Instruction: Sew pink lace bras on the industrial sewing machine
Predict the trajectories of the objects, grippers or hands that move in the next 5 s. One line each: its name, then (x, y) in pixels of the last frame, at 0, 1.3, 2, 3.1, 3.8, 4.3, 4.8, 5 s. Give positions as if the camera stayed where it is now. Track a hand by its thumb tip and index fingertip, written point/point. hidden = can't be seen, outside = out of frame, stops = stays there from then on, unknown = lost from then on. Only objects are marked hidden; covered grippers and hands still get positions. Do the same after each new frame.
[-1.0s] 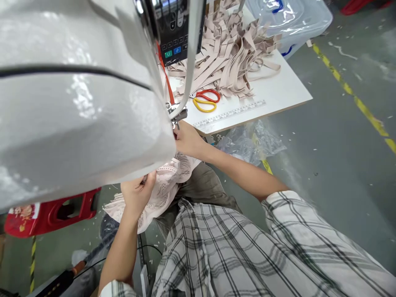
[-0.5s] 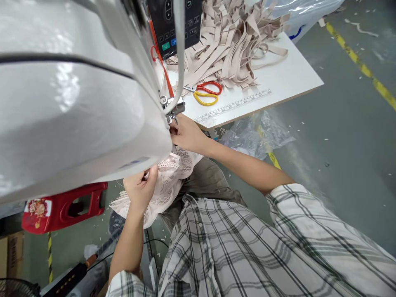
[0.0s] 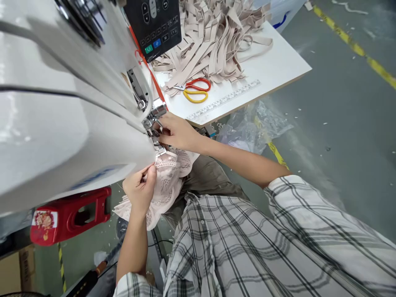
pink lace bra: (170, 167) (206, 199) (197, 189) (204, 186) (196, 189) (195, 192) (195, 188) (195, 193)
pink elastic strap: hidden (194, 164) (216, 186) (238, 146) (192, 179) (186, 188) stops
left hand: (151, 168)/(152, 163) (205, 190)/(202, 193) (205, 195)/(205, 196) (185, 197)/(182, 204) (179, 187)/(184, 181) (185, 190)/(184, 196) (189, 193)/(187, 199) (186, 191)/(188, 194)
right hand: (157, 136)/(156, 135) (197, 171)/(198, 169) (216, 202)/(207, 198) (252, 113)/(259, 120) (201, 179)/(205, 172) (189, 190)/(189, 190) (189, 194)/(191, 193) (191, 183)/(192, 184)

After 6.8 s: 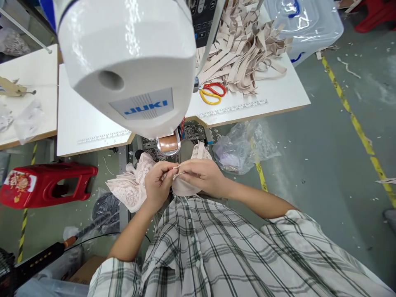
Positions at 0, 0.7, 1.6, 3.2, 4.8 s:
pink lace bra: (189, 176) (184, 174) (181, 164) (183, 153) (181, 152)
pink elastic strap: (177, 169) (183, 161) (170, 145) hidden hidden
left hand: (175, 168)/(177, 169) (176, 167)/(177, 167) (166, 153)/(165, 154) (163, 150)/(167, 145) (156, 150)/(156, 146)
right hand: (180, 175)/(176, 178) (183, 165)/(185, 170) (173, 147)/(173, 150) (175, 134)/(167, 133) (176, 134)/(172, 124)

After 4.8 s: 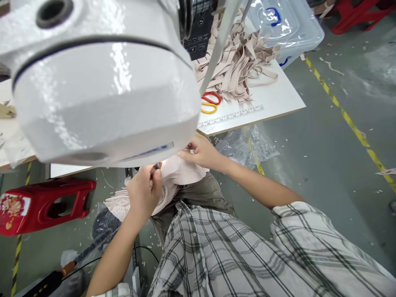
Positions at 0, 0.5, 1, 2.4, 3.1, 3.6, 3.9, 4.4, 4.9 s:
pink lace bra: (183, 171) (192, 193) (184, 196) (193, 198) (184, 202) (179, 204) (178, 203) (178, 201) (190, 195)
red and yellow scissors: (209, 102) (209, 102) (209, 102) (200, 101) (196, 191) (196, 194) (186, 193) (198, 190) (209, 112)
right hand: (176, 152)/(170, 142) (178, 218)/(171, 206) (168, 180)/(164, 180) (204, 102)/(204, 100) (196, 200)/(190, 185) (199, 202)/(191, 186) (188, 201)/(181, 184) (198, 193)/(190, 183) (204, 130)/(205, 121)

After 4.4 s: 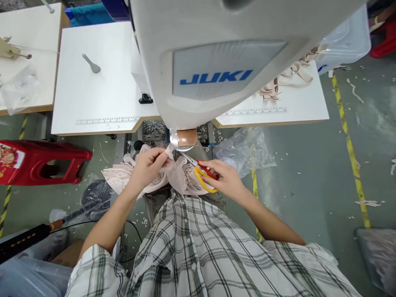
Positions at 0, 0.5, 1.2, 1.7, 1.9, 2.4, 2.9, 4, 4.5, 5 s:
pink lace bra: (184, 177) (196, 175) (207, 162) (206, 145) (208, 145) (209, 145) (204, 145) (211, 142) (195, 170) (205, 173)
red and yellow scissors: (203, 173) (234, 97) (240, 89) stops
pink elastic strap: hidden hidden hidden hidden hidden hidden hidden hidden (213, 146) (228, 184)
left hand: (166, 153)/(169, 160) (163, 153)/(167, 152) (188, 148)/(186, 151) (182, 142)/(181, 135) (182, 142)/(182, 136) (182, 142)/(183, 136) (177, 145)/(176, 139) (184, 147)/(186, 143) (175, 161)/(175, 153) (192, 172)/(187, 173)
right hand: (203, 176)/(197, 165) (227, 113)/(229, 104) (200, 130)/(204, 132) (193, 112)/(192, 112) (194, 111)/(193, 113) (194, 110)/(192, 111) (194, 113)/(195, 114) (205, 110)/(206, 112) (203, 154)/(200, 152) (194, 189)/(188, 195)

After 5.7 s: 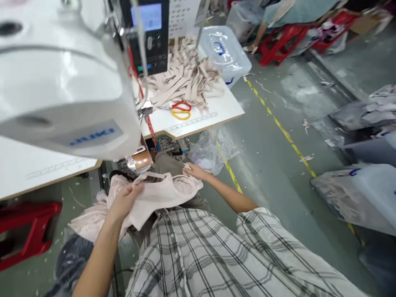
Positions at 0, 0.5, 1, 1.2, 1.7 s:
pink lace bra: (164, 191) (186, 185) (175, 188) (167, 192) (162, 202)
pink elastic strap: hidden hidden hidden (189, 138) (159, 179)
left hand: (146, 184)/(146, 195) (193, 179)/(188, 184) (165, 176)/(159, 188) (155, 177)/(150, 190) (156, 187)/(153, 201)
right hand: (183, 168)/(187, 169) (193, 135)/(196, 142) unknown

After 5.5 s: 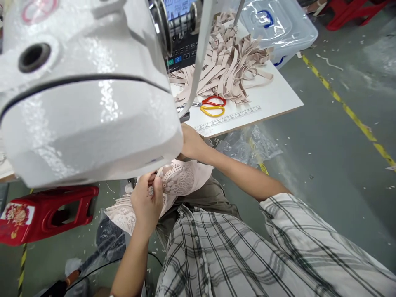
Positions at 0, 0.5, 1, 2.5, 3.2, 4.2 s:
pink lace bra: (183, 177) (188, 175) (191, 175) (178, 176) (191, 207) (183, 198)
pink elastic strap: hidden hidden hidden hidden (204, 220) (190, 198)
left hand: (158, 178)/(156, 169) (185, 182)/(176, 166) (182, 178)/(176, 163) (156, 173)/(159, 179) (163, 194)/(164, 202) (170, 192)/(170, 200)

